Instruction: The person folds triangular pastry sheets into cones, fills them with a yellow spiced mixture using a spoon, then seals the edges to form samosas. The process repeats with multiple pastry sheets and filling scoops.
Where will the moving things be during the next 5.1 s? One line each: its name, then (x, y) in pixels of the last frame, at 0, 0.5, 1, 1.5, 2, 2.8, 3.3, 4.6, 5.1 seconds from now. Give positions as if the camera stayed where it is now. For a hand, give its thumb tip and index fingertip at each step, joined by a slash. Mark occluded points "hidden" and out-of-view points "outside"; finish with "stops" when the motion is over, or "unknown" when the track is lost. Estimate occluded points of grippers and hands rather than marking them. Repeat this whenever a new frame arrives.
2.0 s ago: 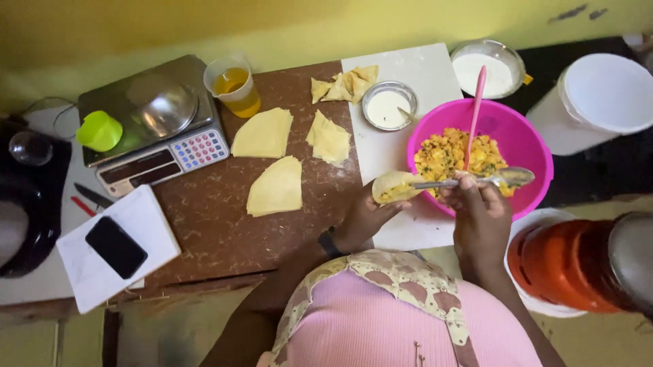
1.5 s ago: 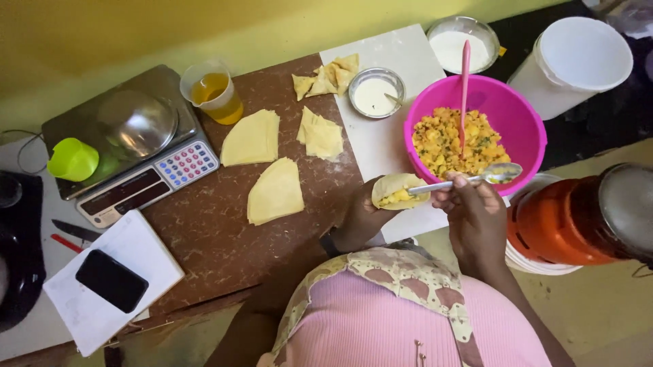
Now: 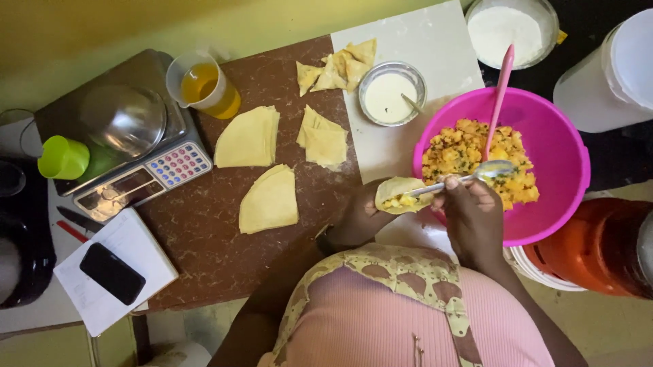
metal spoon: (461, 179) (553, 176) (455, 196) (470, 197) (488, 194) stops
samosa pastry cone: (403, 196) (420, 169) (417, 190) (390, 183) (383, 187) (383, 205) (370, 216) (346, 180) (351, 190)
left hand: (414, 204)/(413, 187) (429, 190)/(430, 164) (424, 207)/(425, 181) (396, 192)/(402, 175) (390, 197)/(388, 176) (390, 214)/(392, 200) (383, 221)/(385, 209) (344, 177)/(349, 172) (348, 194)/(355, 183)
right hand: (452, 183)/(449, 188) (552, 170)/(541, 171) (461, 204)/(459, 197) (473, 192)/(476, 179) (414, 212)/(410, 191) (404, 213)/(401, 185) (383, 217)/(374, 182) (371, 159)/(371, 177) (392, 168)/(382, 188)

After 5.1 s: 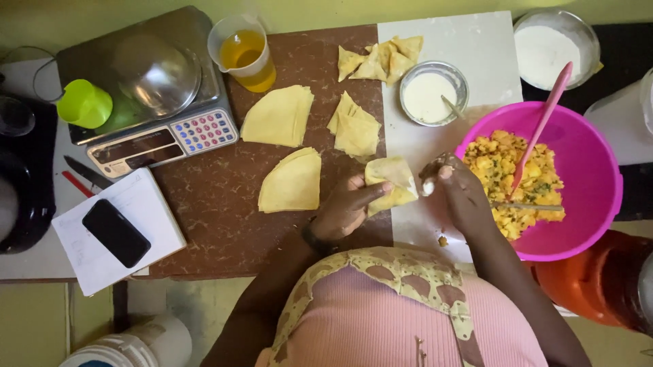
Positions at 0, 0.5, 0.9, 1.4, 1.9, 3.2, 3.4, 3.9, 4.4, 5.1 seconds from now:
samosa pastry cone: (391, 182) (400, 195) (404, 202) (407, 204) (407, 206) (366, 173) (357, 173) (356, 168) (382, 164) (384, 172)
left hand: (389, 186)/(394, 176) (402, 200)/(406, 190) (399, 210)/(403, 200) (410, 210)/(412, 200) (411, 209)/(414, 199) (361, 176)/(365, 140) (348, 176)/(353, 139) (352, 175)/(343, 132) (380, 178)/(367, 156) (368, 167)/(369, 159)
right hand: (446, 165)/(426, 185) (451, 170)/(431, 177) (472, 173)/(440, 159) (451, 176)/(427, 168) (446, 187)/(417, 169) (407, 126)/(423, 102) (415, 128)/(417, 121) (381, 133)/(386, 110) (384, 175)/(403, 133) (386, 188)/(398, 142)

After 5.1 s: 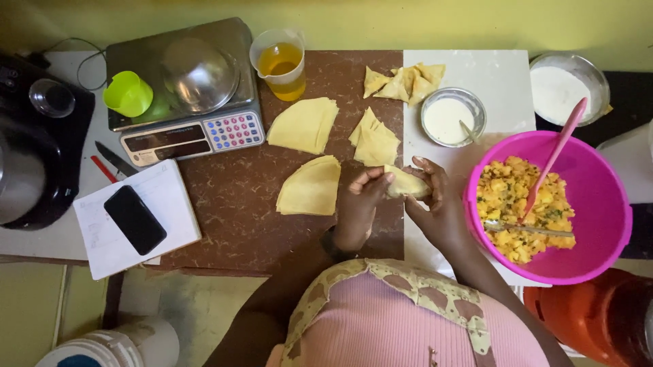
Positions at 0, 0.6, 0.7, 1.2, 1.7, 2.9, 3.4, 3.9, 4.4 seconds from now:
samosa pastry cone: (405, 182) (403, 194) (401, 196) (401, 198) (403, 198) (398, 214) (399, 219) (403, 214) (408, 189)
left hand: (391, 176)/(390, 170) (400, 188)/(400, 176) (395, 187)/(399, 177) (396, 193)/(400, 178) (400, 190)/(407, 181) (401, 205)/(408, 194) (396, 204)/(405, 201) (389, 196)/(397, 189) (407, 194)/(409, 188)
right hand: (405, 198)/(420, 155) (415, 194)/(430, 159) (414, 195)/(429, 160) (407, 200)/(417, 167) (413, 197)/(423, 174) (405, 227)/(410, 173) (408, 226)/(408, 177) (411, 220)/(415, 170) (439, 177)/(429, 158)

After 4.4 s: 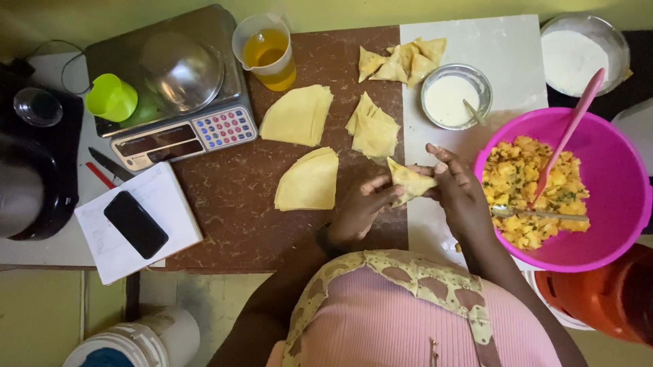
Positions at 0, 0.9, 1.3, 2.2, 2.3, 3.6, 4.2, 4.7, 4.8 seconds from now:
metal spoon: (539, 214) (539, 214) (539, 214) (539, 214) (539, 214) (539, 214) (518, 210) (502, 209) (502, 210)
samosa pastry cone: (408, 181) (383, 51) (376, 54) stops
samosa pastry cone: (375, 133) (375, 133) (375, 133) (422, 188) (433, 194) (444, 250) (451, 242) (446, 224) (453, 222)
left hand: (406, 189)/(408, 181) (389, 50)/(379, 48) (375, 131)/(372, 117) (406, 180)/(413, 168) (408, 180)/(407, 173) (444, 274)/(461, 244) (485, 291)/(485, 262) (510, 261)/(497, 220) (517, 255)/(503, 216)
right hand: (440, 168)/(430, 147) (486, 172)/(478, 152) (485, 165)/(474, 152) (454, 182)/(455, 162) (455, 186)/(459, 164) (481, 258)/(475, 237) (547, 214)/(551, 203) (539, 228)/(538, 223) (545, 228)/(542, 226)

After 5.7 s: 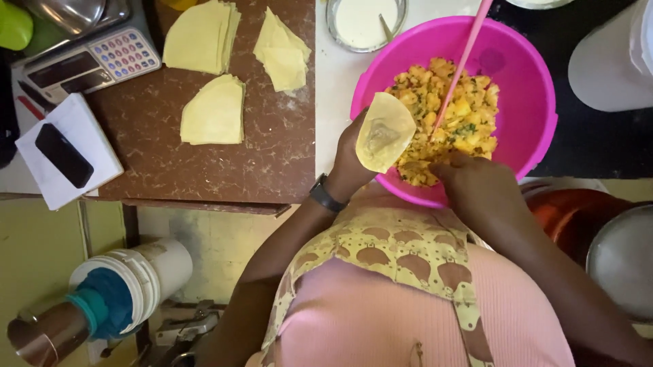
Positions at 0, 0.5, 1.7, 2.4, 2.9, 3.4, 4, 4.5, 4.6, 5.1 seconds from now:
metal spoon: (433, 167) (446, 180) (431, 154) (416, 172) (423, 136) (416, 146) (408, 154) (409, 159) (413, 134) (404, 147)
samosa pastry cone: (385, 133) (388, 136) (382, 134) (382, 132) (377, 129) (373, 130) (367, 129) (365, 123) stops
left hand: (401, 153)/(391, 110) (399, 154)/(387, 118) (396, 145)/(383, 115) (397, 150)/(382, 113) (396, 151)/(372, 108) (398, 144)/(372, 107) (391, 143)/(365, 112) (390, 139)/(364, 111) stops
right hand: (447, 183)/(438, 177) (471, 198)/(446, 191) (444, 156)/(444, 157) (422, 180)/(430, 181) (430, 164)/(433, 169) (425, 169)/(435, 162) (419, 167)/(423, 167) (411, 170)/(416, 170) (418, 146)/(423, 149) (404, 152)/(412, 149)

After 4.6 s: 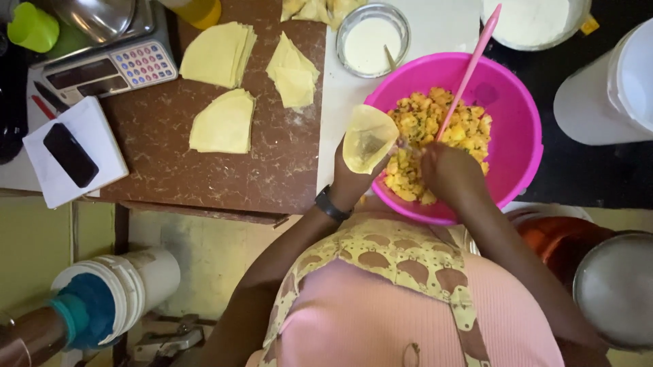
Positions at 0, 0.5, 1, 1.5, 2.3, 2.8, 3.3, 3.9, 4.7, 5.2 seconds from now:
metal spoon: (414, 150) (405, 162) (404, 165) (405, 153) (409, 146) (425, 170) (427, 181) (423, 164) (408, 179) (416, 178)
left hand: (392, 153)/(370, 127) (388, 154)/(367, 128) (393, 151)/(370, 126) (391, 154)/(369, 126) (393, 154)/(370, 127) (400, 161)/(376, 129) (381, 144)/(379, 127) (401, 159)/(376, 132) (398, 156)/(372, 128) (393, 155)/(366, 124)
right hand: (418, 162)/(423, 165) (405, 166)/(412, 165) (403, 170)/(412, 172) (412, 169)/(415, 168) (409, 165)/(421, 158) (433, 191)/(442, 193) (435, 204)/(442, 204) (432, 181)/(438, 180) (410, 189)/(416, 191) (435, 173)/(421, 184)

